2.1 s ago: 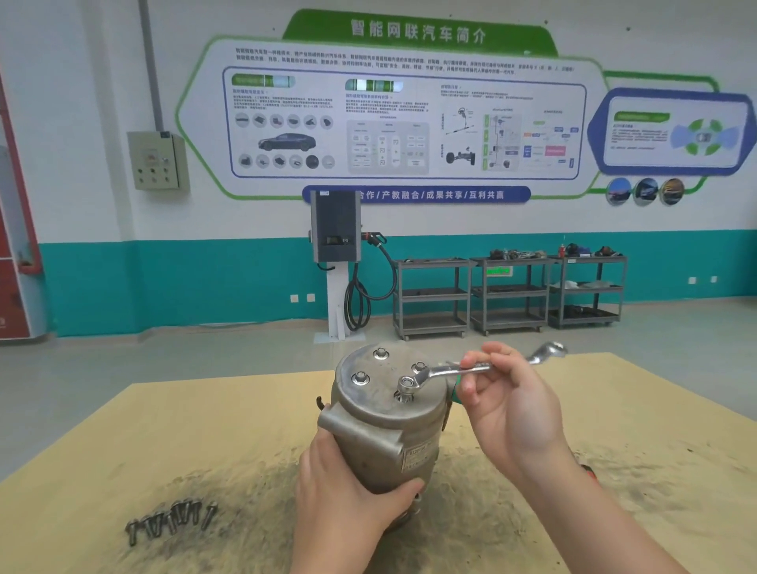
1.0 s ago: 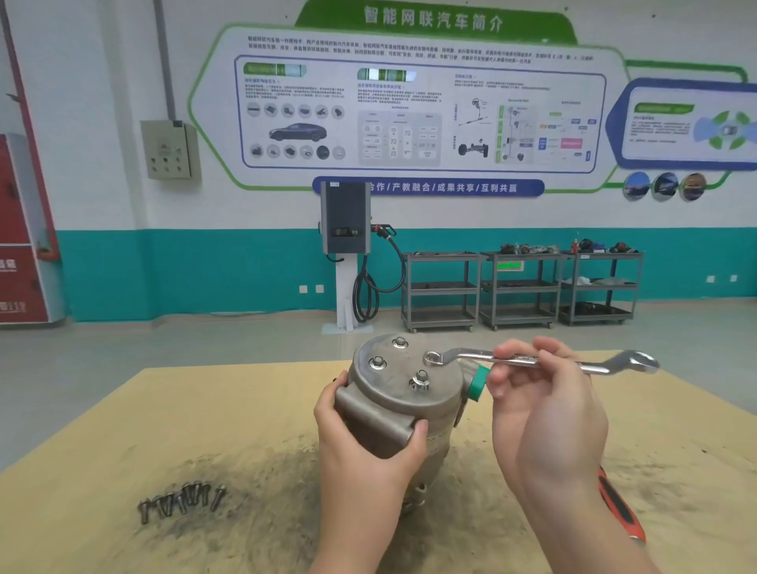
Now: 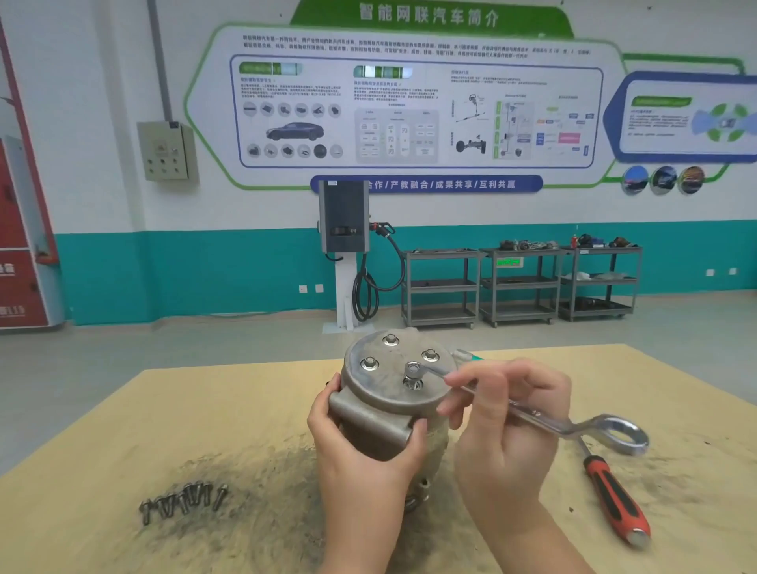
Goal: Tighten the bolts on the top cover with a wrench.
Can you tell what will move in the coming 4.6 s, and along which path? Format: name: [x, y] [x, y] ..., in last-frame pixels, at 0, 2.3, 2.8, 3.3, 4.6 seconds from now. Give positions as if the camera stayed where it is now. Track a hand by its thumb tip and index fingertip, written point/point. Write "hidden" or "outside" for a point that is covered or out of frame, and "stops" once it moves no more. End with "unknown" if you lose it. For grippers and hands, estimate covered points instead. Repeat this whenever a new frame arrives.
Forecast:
silver offset ring wrench: [509, 406] [526, 340] [510, 364] [558, 407] [522, 383]
left hand: [440, 439]/[350, 378] [431, 440]/[339, 390] [446, 445]/[340, 392] [445, 438]/[343, 399] [450, 446]/[351, 398]
right hand: [500, 363]/[489, 364] [505, 335]/[520, 314] [500, 352]/[503, 343] [506, 353]/[478, 354] [482, 355]/[468, 361]

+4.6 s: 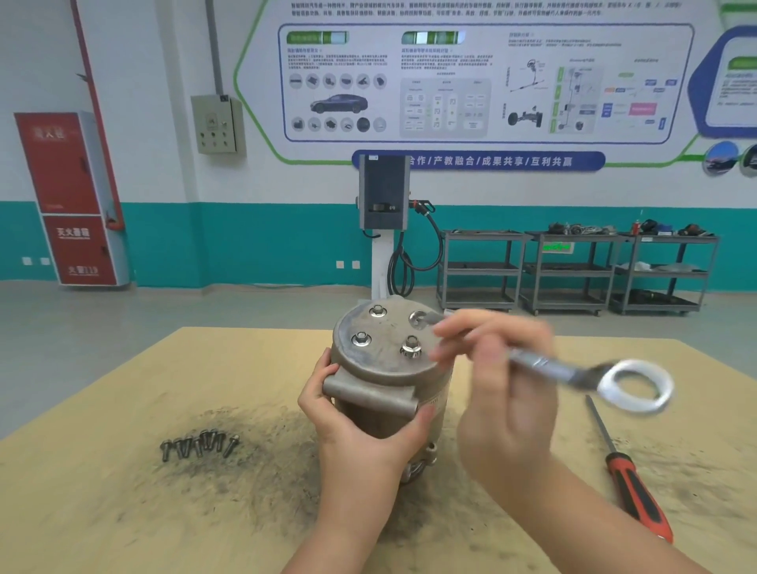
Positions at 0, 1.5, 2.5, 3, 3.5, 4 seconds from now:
silver offset ring wrench: [520, 357] [523, 324] [384, 428] [427, 294] [345, 409] [454, 299]
silver hex cover bolt: [410, 344] [413, 343] [410, 342] [426, 345] stops
left hand: [446, 422]/[345, 363] [442, 423]/[349, 365] [394, 383]/[358, 353] [453, 420]/[347, 364] [412, 392]/[366, 355] [457, 421]/[353, 366]
right hand: [479, 325]/[461, 329] [506, 309]/[504, 307] [355, 393]/[363, 401] [418, 291]/[417, 292] [354, 390]/[352, 387] [440, 295]/[439, 298]

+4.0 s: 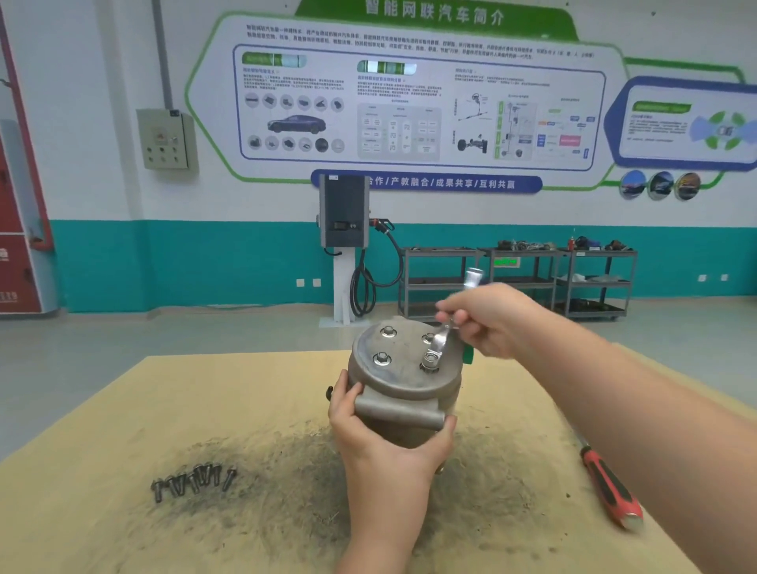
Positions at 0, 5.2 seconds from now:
silver offset ring wrench: [451, 318] [341, 322]
left hand: [469, 430]/[376, 387] [454, 421]/[358, 371]
right hand: [438, 316]/[436, 318] [351, 317]/[355, 329]

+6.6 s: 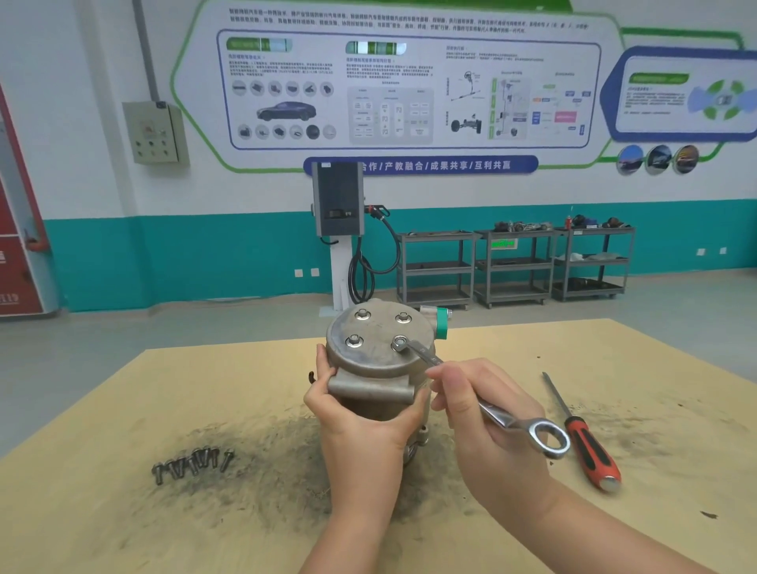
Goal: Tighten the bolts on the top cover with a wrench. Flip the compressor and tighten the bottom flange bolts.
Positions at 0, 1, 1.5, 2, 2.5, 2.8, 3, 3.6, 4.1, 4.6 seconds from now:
silver offset ring wrench: [473, 399] [497, 415] [510, 424] [510, 424] [510, 424] [510, 424] [510, 424] [510, 424] [507, 439] [472, 369]
metal compressor with pulley: [378, 385] [360, 380] [357, 377] [371, 382] [425, 387] [422, 392] [392, 397] stops
left hand: [441, 398]/[351, 370] [392, 318]/[342, 284] [401, 325]/[347, 303] [411, 372]/[374, 278] [429, 465]/[366, 371] [387, 500]/[321, 387] [405, 467]/[360, 361] [393, 415]/[336, 368] [366, 379]/[351, 401] [220, 440]/[230, 428]
right hand: [453, 367]/[425, 379] [462, 392]/[450, 428] unknown

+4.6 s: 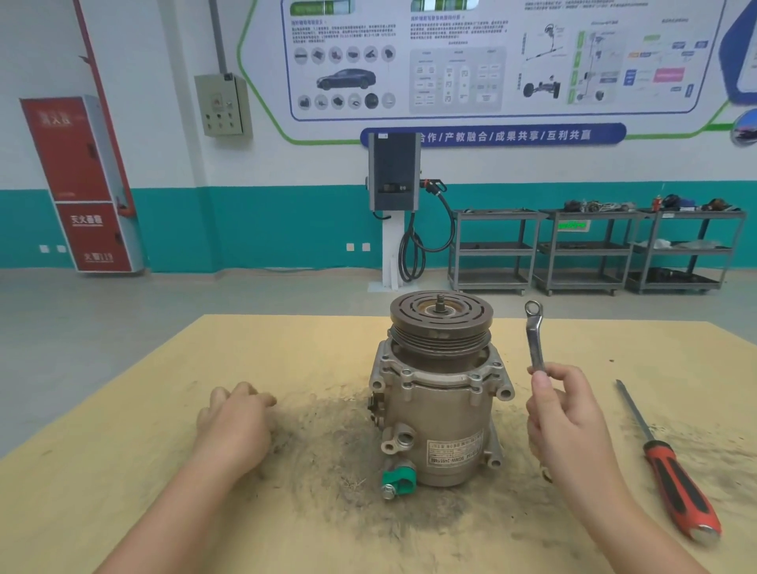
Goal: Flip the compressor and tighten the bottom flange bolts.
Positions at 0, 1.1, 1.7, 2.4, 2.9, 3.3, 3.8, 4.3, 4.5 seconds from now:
silver offset ring wrench: [541, 385] [539, 393] [532, 390] [583, 405] [664, 485] [582, 347] [559, 308] [531, 319] [534, 307]
metal compressor with pulley: [438, 393] [438, 393] [438, 393] [447, 396] [442, 397] [442, 396] [437, 376] stops
dark steel flange bolt: hidden [410, 374] [473, 379] [473, 379] [473, 379] [473, 379] [473, 379] [474, 351] [474, 352]
left hand: [261, 413]/[271, 402] [402, 373]/[408, 367] [433, 391]/[386, 295] [470, 358]/[397, 317] [465, 387]/[460, 423] [485, 398]/[398, 330] [474, 370]/[377, 308] [456, 385]/[386, 325] [453, 385]/[389, 331]
right hand: [531, 368]/[524, 373] [521, 379]/[501, 363] [524, 380]/[505, 377] [541, 375]/[532, 381] [559, 388]/[510, 422] [534, 342]/[518, 354] [530, 299]/[534, 288] [504, 312]/[508, 302] [504, 300]/[506, 290]

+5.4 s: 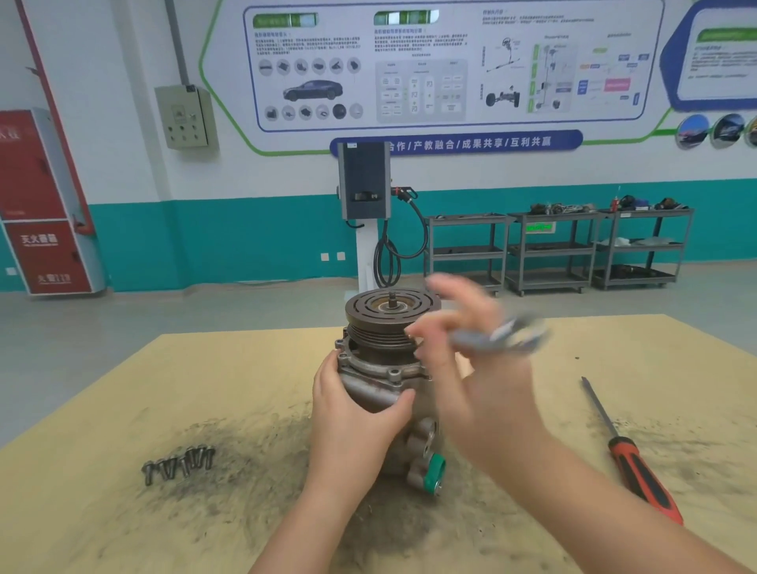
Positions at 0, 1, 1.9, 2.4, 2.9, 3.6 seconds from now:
silver offset ring wrench: [467, 340] [488, 337] [509, 372] [492, 327] [445, 429] [494, 329]
left hand: [411, 393]/[357, 347] [399, 388]/[347, 341] [403, 385]/[344, 339] [405, 386]/[339, 336] [406, 394]/[334, 337] [405, 385]/[341, 335]
right hand: [423, 327]/[414, 285] [484, 324]/[485, 314] [463, 341]/[445, 327] [473, 319]/[477, 300] [411, 391]/[407, 386] [481, 326]/[487, 309]

